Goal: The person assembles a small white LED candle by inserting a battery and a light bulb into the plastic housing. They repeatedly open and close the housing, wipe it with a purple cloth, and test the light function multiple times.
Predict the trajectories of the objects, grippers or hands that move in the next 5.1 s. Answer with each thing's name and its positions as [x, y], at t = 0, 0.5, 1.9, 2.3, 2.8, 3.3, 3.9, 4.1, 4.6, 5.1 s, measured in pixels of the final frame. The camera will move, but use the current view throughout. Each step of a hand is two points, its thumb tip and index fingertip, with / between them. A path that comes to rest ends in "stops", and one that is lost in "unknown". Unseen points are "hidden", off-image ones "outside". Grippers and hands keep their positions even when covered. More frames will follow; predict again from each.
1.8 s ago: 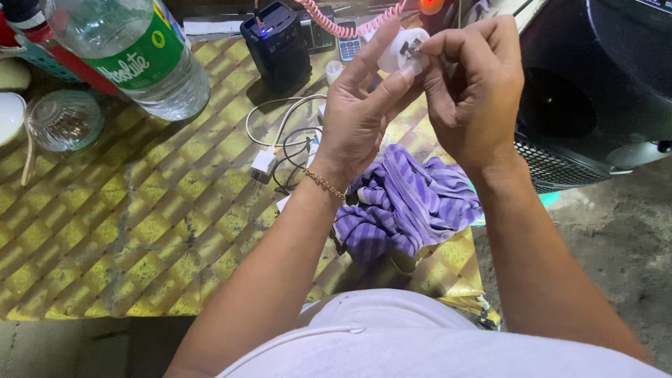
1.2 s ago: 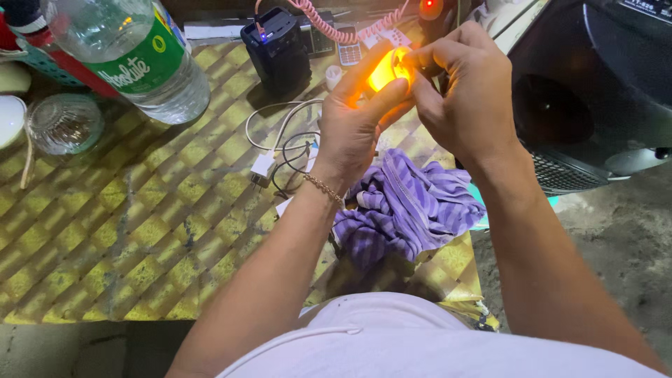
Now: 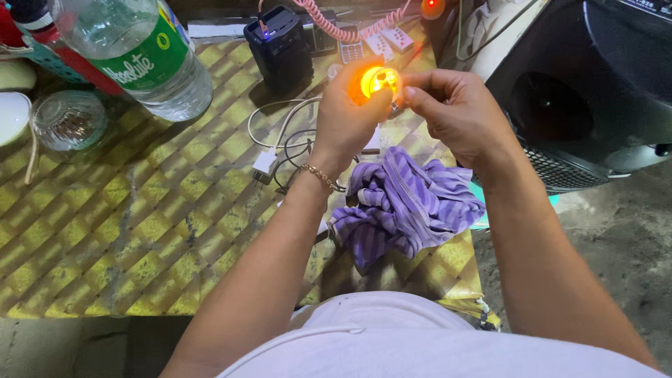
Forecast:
white LED candle: [379, 84] [383, 73] [395, 69] [397, 67] [392, 55] [398, 57] [396, 45] stops
small white battery cover: hidden [440, 75] hidden hidden [430, 48] [423, 64] [413, 57] [432, 28] [436, 24] [439, 19]
left hand: [388, 93]/[381, 65] [397, 91]/[383, 51] [392, 74]/[389, 45] [396, 71]/[396, 45] [383, 65]/[381, 51] [388, 67]/[384, 50] [389, 55]/[391, 28] [387, 50]/[395, 25] [391, 59]/[393, 30] [387, 61]/[385, 35]
right hand: [403, 95]/[395, 90] [429, 75]/[429, 68] [413, 62]/[422, 42] [421, 54]/[428, 38] [442, 42]/[444, 34] [437, 53]/[418, 35] [425, 46]/[416, 36] [440, 24]/[441, 24] [423, 54]/[421, 40] [452, 32]/[452, 14]

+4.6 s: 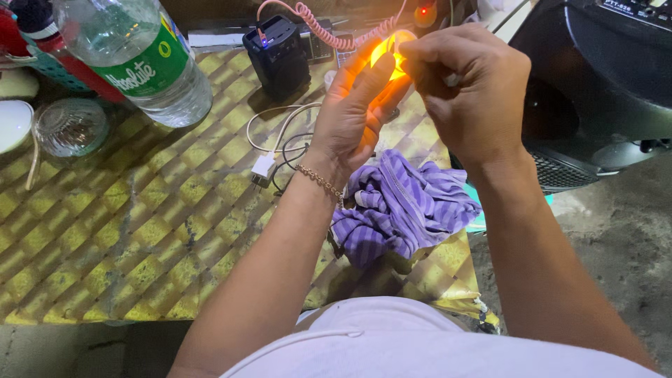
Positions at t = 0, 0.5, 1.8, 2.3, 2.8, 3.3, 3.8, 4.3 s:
right hand: [413, 60]/[411, 46] [441, 38]/[440, 21] [410, 70]/[411, 61] [412, 69]/[408, 61] [406, 69]/[403, 58] [411, 64]/[402, 54] [398, 67]/[408, 45] [397, 74]/[408, 44]

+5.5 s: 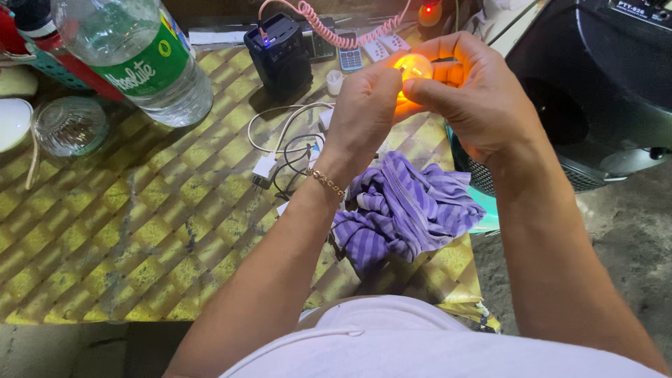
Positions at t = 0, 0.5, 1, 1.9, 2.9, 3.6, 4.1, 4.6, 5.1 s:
white LED candle: [413, 73] [414, 71] [406, 69] [409, 43] [419, 59] [396, 77] [379, 98] [367, 101] [365, 105]
left hand: [398, 68]/[427, 55] [402, 69]/[429, 55] [401, 71]/[422, 56] [409, 66]/[387, 18] [425, 71]/[424, 55] [407, 81]/[398, 80] [384, 99]/[384, 94] [357, 90]/[369, 96] [363, 94]/[372, 106]
right hand: [410, 83]/[416, 54] [413, 81]/[415, 55] [430, 65]/[417, 54] [443, 61]/[430, 47] [435, 80]/[428, 69] [423, 88]/[414, 85] [401, 108]/[395, 103] [389, 102]/[385, 103] [384, 100]/[381, 109]

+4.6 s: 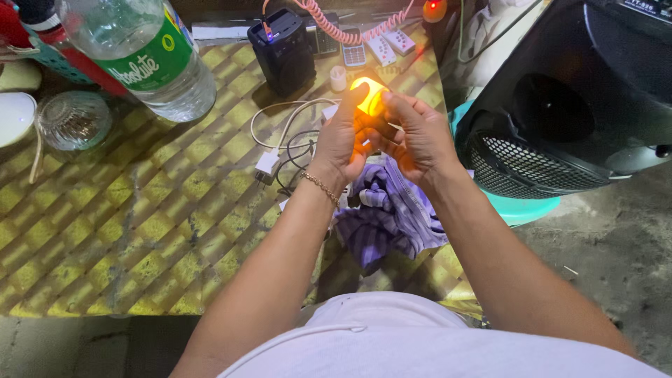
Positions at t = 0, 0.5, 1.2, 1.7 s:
white LED candle: [369, 97] [367, 100] [375, 93] [385, 108]
left hand: [358, 85]/[371, 92] [365, 90]/[373, 102] [381, 99]/[386, 95] [389, 123]/[384, 110]
right hand: [391, 98]/[387, 99] [385, 96]/[383, 105] [395, 99]/[389, 101] [401, 125]/[394, 106]

